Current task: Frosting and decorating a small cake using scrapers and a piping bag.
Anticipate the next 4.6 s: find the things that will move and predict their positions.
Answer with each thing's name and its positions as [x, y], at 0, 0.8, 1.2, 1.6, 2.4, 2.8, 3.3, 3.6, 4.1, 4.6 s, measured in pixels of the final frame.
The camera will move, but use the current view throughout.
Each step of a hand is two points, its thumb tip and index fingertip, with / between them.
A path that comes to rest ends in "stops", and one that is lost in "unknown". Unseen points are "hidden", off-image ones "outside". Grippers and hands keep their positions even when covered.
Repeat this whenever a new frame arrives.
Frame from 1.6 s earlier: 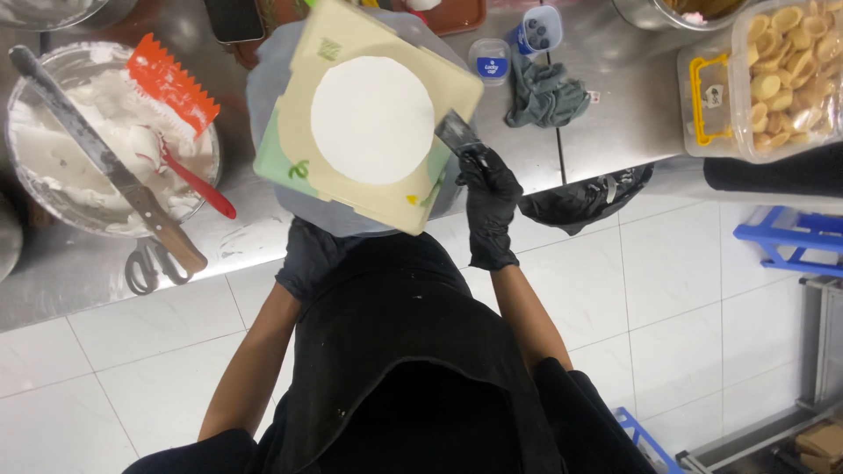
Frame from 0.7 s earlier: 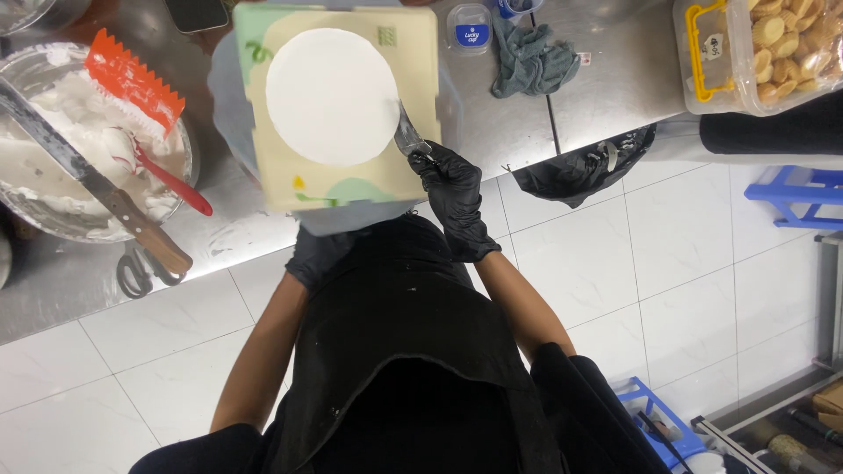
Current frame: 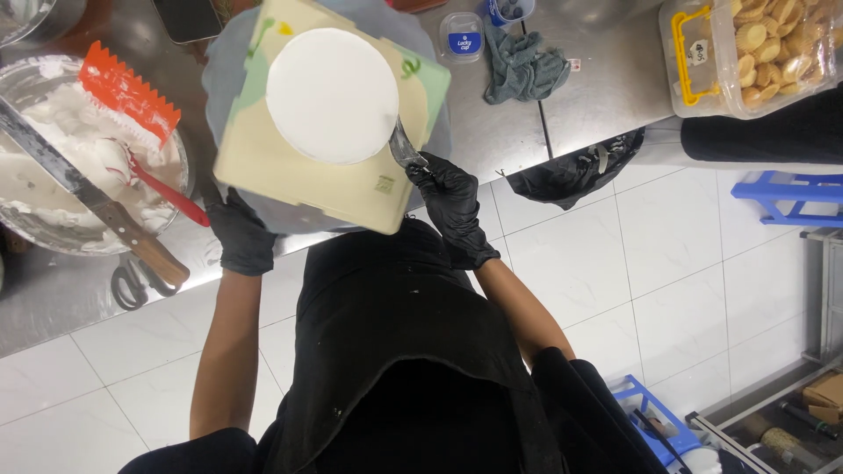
white frosted cake on square board: [332, 103] [334, 100] [341, 104] [344, 108] [338, 111] [338, 106] [353, 114] [369, 108] [372, 107] [395, 115]
turntable covered with grey cloth: [329, 116] [329, 118] [336, 118] [336, 118] [331, 123] [333, 119] [340, 124] [351, 124] [361, 122] [373, 123]
small black scraper: [403, 145] [406, 143] [405, 144] [414, 144] [412, 149] [410, 144] [496, 104] [443, 120] [330, 138] [363, 118]
left hand: [225, 186]/[257, 163] [241, 187]/[277, 170] [325, 206]/[307, 180] [329, 211]/[318, 188] [344, 220]/[326, 187] [348, 223]/[332, 190] [358, 223]/[352, 200] [294, 200]/[322, 186] [265, 192]/[300, 173] [304, 203]/[327, 193]
right hand: [413, 173]/[417, 155] [415, 174]/[420, 155] [415, 172]/[418, 154] [422, 174]/[426, 156] [422, 177]/[426, 159] [419, 173]/[424, 155] [517, 137]/[510, 122] [472, 115]/[471, 113] [345, 136]/[382, 125] [381, 108]/[397, 104]

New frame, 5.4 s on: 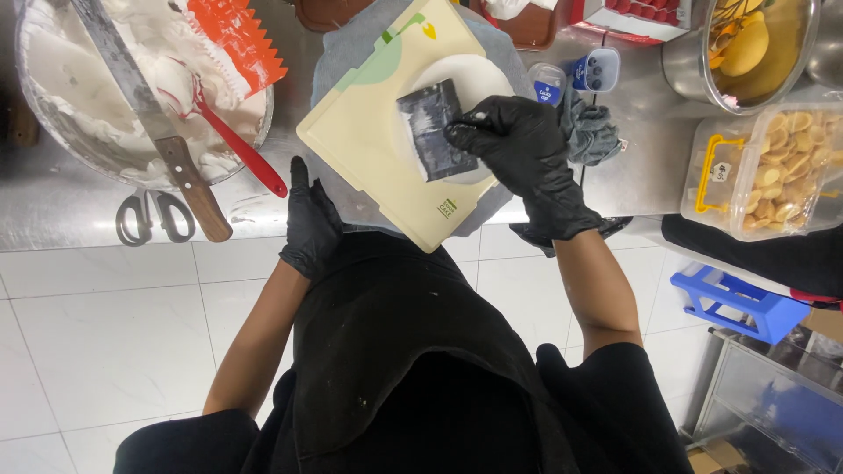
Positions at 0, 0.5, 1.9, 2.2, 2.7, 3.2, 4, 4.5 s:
small black scraper: [436, 130] [434, 139] [488, 109] [431, 142] [430, 139] [428, 131] [453, 169] [469, 165]
left hand: [297, 176]/[326, 174] [314, 168]/[355, 163] [295, 169]/[339, 176] [293, 168]/[335, 173] [298, 166]/[343, 164] [288, 163]/[339, 162] [306, 171]/[343, 161] [273, 151]/[324, 138]
right hand: [455, 134]/[482, 138] [464, 136]/[474, 130] [493, 118]/[500, 114] [447, 154]/[458, 143] [448, 149]/[456, 137] [443, 137]/[459, 138] [470, 178]/[476, 170] [486, 172]/[490, 164]

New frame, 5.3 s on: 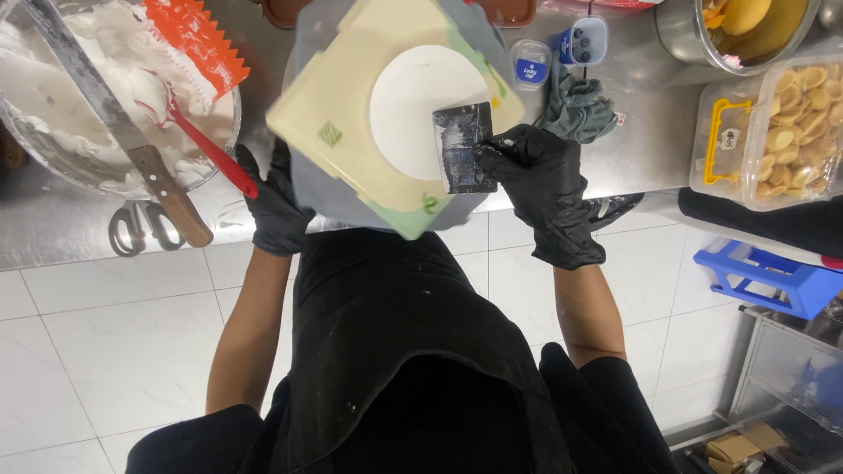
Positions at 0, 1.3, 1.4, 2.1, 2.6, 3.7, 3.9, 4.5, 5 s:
white frosted cake on square board: [414, 111] [411, 95] [412, 92] [386, 87] [404, 85] [402, 102] [412, 103] [460, 121] [417, 115]
turntable covered with grey cloth: [398, 116] [386, 105] [388, 104] [373, 104] [381, 101] [382, 114] [390, 114] [424, 120] [393, 117]
small black scraper: [465, 147] [453, 123] [448, 123] [430, 142] [434, 140] [441, 149] [443, 146] [535, 146] [535, 180]
left hand: [247, 152]/[295, 138] [321, 190]/[316, 161] [347, 206]/[324, 170] [223, 144]/[275, 128] [244, 148]/[286, 129] [350, 215]/[349, 195] [336, 198]/[325, 173] [389, 220]/[372, 188] [375, 218]/[375, 194]
right hand: [481, 154]/[487, 148] [452, 159]/[463, 147] [447, 160]/[457, 149] [431, 175]/[437, 160] [436, 175]/[442, 162] [443, 178]/[448, 166] [443, 175]/[452, 161] [528, 176]/[538, 169] [546, 201]/[562, 173]

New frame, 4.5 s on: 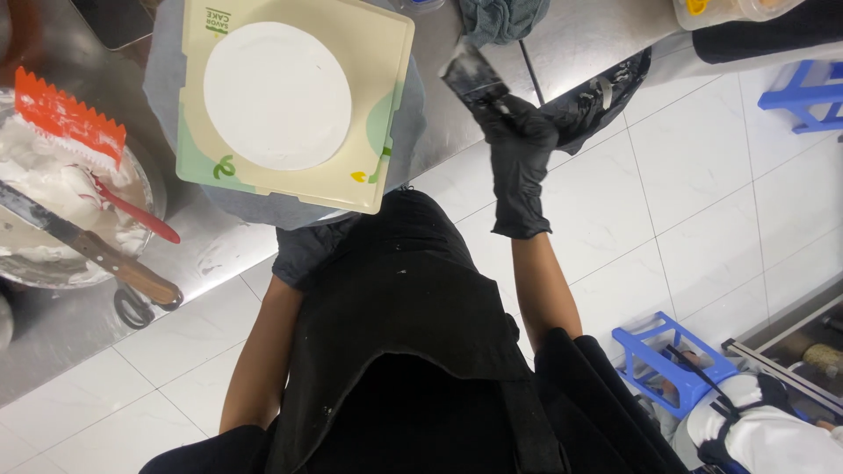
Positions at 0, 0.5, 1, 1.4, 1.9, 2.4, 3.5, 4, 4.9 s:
white frosted cake on square board: [283, 97] [287, 101] [96, 151] [96, 151] [283, 75] [294, 62] [280, 9] [312, 65] [321, 75]
turntable covered with grey cloth: [286, 105] [290, 109] [165, 136] [165, 136] [284, 84] [297, 83] [297, 83] [297, 83] [306, 92]
small black scraper: [474, 79] [430, 129] [41, 133] outside stops
grey-green wiping cloth: [502, 16] [502, 16] [502, 16] [502, 16] [531, 5] [500, 30] [482, 66] [458, 133] [422, 159]
left hand: [351, 211]/[328, 183] [351, 210]/[345, 185] [259, 215]/[258, 178] [242, 217]/[261, 192] [276, 203]/[297, 195] [323, 225]/[327, 220] [194, 154]/[211, 165] [282, 198]/[297, 216] [358, 206]/[367, 217]
right hand: [482, 115]/[491, 104] [465, 145]/[472, 107] [73, 142]/[75, 121] [274, 313]/[241, 290] [499, 44]/[515, 11] [477, 65]/[489, 51] [506, 69]/[506, 42] [475, 108]/[470, 101] [414, 96]/[423, 81]

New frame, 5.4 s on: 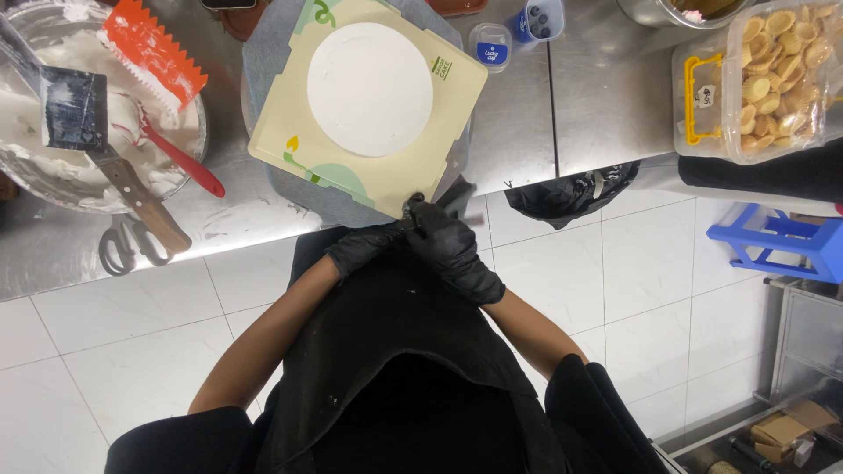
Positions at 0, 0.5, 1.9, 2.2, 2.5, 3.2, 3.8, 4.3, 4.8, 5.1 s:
white frosted cake on square board: [369, 96] [363, 105] [365, 99] [367, 96] [362, 98] [364, 110] [380, 120] stops
turntable covered with grey cloth: [358, 111] [352, 117] [355, 108] [356, 107] [353, 105] [354, 116] [372, 130] stops
grey-green wiping cloth: [452, 200] [450, 169] [453, 195] [429, 183] [421, 234] [419, 211] [506, 200] [276, 210] stops
left hand: [395, 236]/[400, 226] [330, 208]/[338, 207] [307, 197]/[324, 194] [374, 226]/[386, 211] [388, 233]/[401, 223] [336, 241]/[344, 229] [353, 233]/[359, 221] [359, 233]/[364, 221] [348, 292]/[345, 275] [313, 365]/[322, 328]
right hand: [406, 221]/[418, 202] [442, 167]/[454, 142] [451, 143]/[460, 130] [416, 183]/[422, 166] [424, 214]/[429, 196] [405, 216]/[411, 193] [535, 163]/[539, 148] outside outside outside

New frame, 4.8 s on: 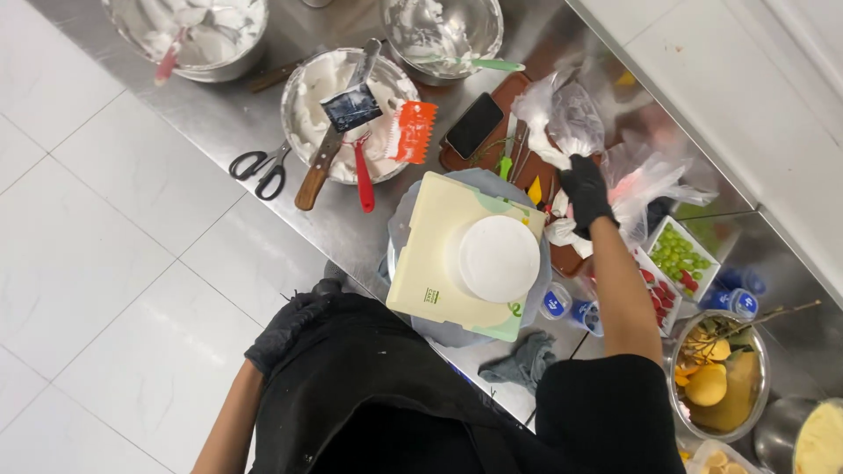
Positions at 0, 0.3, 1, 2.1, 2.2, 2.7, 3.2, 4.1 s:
clear piping bag with white cream: [543, 121] [542, 102] outside outside outside outside outside [167, 122]
left hand: [321, 312]/[327, 300] [266, 329]/[291, 314] outside outside outside outside outside/[68, 57] [197, 144]/[225, 144]
right hand: [563, 173]/[570, 157] [592, 140]/[586, 126] [22, 302]/outside [8, 15]/outside outside [31, 39]/[3, 39] [58, 70]/[16, 30] [260, 168]/[243, 164]

